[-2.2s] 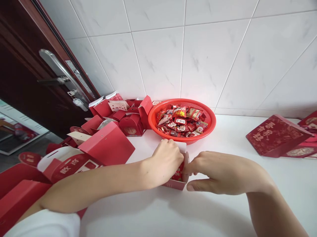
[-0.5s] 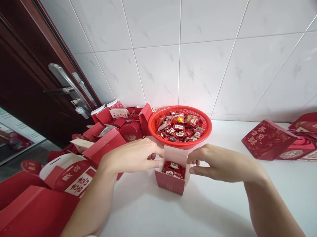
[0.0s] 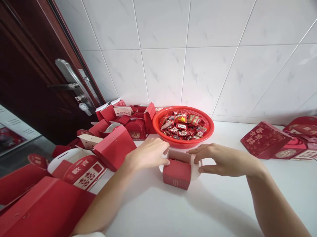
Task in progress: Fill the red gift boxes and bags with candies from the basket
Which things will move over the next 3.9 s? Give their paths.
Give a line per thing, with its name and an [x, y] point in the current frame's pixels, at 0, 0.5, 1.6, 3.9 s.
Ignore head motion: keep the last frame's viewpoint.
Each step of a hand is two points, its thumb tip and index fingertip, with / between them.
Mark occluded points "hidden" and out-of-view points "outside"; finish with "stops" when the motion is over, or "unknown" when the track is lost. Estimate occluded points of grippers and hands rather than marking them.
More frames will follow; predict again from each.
small red gift box: [178, 170] [178, 173] [182, 175] [284, 194]
left hand: [166, 162]/[161, 158] [169, 161]/[172, 159] [178, 165]/[173, 162] unknown
right hand: [199, 169]/[198, 173] [193, 180]/[188, 171] [181, 181]/[187, 160] [284, 194]/[286, 170]

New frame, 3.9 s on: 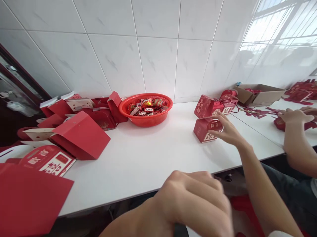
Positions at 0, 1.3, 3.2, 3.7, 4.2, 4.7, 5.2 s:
small red gift box: [207, 130] [214, 121] hidden hidden hidden [227, 114] [227, 114]
red paper gift bag: [82, 136] [82, 136] [82, 136] [84, 139] [116, 141] [151, 144] [155, 138]
right hand: [207, 129]/[209, 118] [213, 120]/[223, 110] [204, 109]/[206, 106] [160, 163]/[151, 164] [162, 148]/[156, 145] [162, 143]/[161, 140] [162, 141]/[159, 142]

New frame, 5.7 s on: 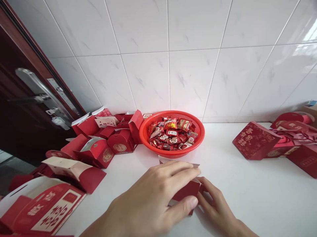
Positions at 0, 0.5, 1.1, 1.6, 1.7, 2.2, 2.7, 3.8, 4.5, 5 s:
red paper gift bag: [184, 186] [177, 194] [177, 194] [176, 193] [175, 194] [175, 193] stops
left hand: [194, 196]/[202, 171] [159, 140]/[161, 138] [158, 140]/[161, 140] [154, 143]/[160, 140] [154, 146]/[161, 141] [169, 136]/[161, 138] [168, 132]/[167, 133] [169, 142]/[173, 139] [156, 131]/[163, 130] [158, 139]/[164, 136]
right hand: [195, 189]/[190, 185] [196, 191]/[189, 188] [194, 190]/[189, 188] [195, 190]/[188, 189] [196, 191]/[189, 189] [196, 190]/[190, 188] [204, 170]/[199, 168] [185, 119]/[188, 121] [185, 119]/[188, 121] [187, 119]/[190, 121]

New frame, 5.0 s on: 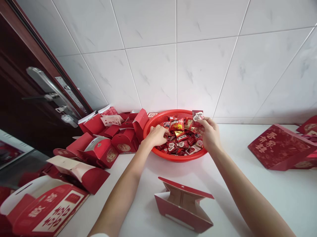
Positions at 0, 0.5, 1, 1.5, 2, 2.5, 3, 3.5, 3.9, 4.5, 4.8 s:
bunch of red wrapped candies: [198, 117] [200, 115] [204, 115] [202, 115] [192, 118] [189, 121] [202, 117] [201, 117] [204, 117] [193, 121] [194, 120]
left hand: [164, 139]/[170, 136] [171, 142]/[179, 139] [189, 144]/[190, 143] [190, 136]/[182, 140] [180, 113]/[175, 120] [188, 119]/[184, 122] [186, 140]/[191, 143] [183, 151]/[186, 152] [185, 126]/[192, 128] [184, 121]/[186, 119] [181, 120]/[183, 118]
right hand: [197, 120]/[200, 121] [200, 119]/[203, 121] [203, 118]/[206, 120] [201, 118]/[204, 121] [191, 120]/[194, 122] [185, 123]/[186, 123] [197, 117]/[197, 119] [196, 118]/[198, 119] [199, 118]/[201, 120] [187, 121]/[191, 120] [186, 121]/[191, 119]

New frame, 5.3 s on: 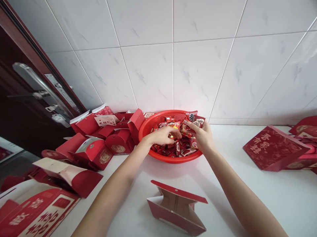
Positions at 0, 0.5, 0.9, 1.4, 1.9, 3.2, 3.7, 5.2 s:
left hand: [172, 140]/[181, 139] [176, 133]/[182, 131] [176, 129]/[179, 125] [170, 130]/[176, 127] [163, 147]/[169, 142] [165, 142]/[171, 143] [163, 150]/[173, 145] [171, 142]/[171, 141]

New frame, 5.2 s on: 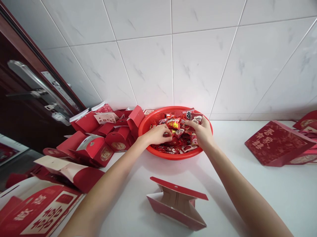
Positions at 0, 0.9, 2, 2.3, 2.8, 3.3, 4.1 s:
red paper gift bag: [177, 204] [177, 204] [177, 204] [177, 204] [180, 203] [177, 186] [178, 180]
bunch of red wrapped candies: [192, 117] [185, 121] [174, 126] [189, 116] [192, 169] [173, 158] [180, 155]
left hand: [171, 139]/[171, 138] [172, 127]/[172, 126] [169, 134]/[161, 110] [158, 172]/[161, 174] [167, 180]/[167, 193] [170, 173]/[169, 172] [158, 172]/[154, 172]
right hand: [184, 119]/[189, 117] [181, 121]/[186, 117] [171, 130]/[177, 120] [187, 122]/[192, 111] [194, 189]/[186, 147] [171, 165]/[168, 144] [179, 161]/[177, 149]

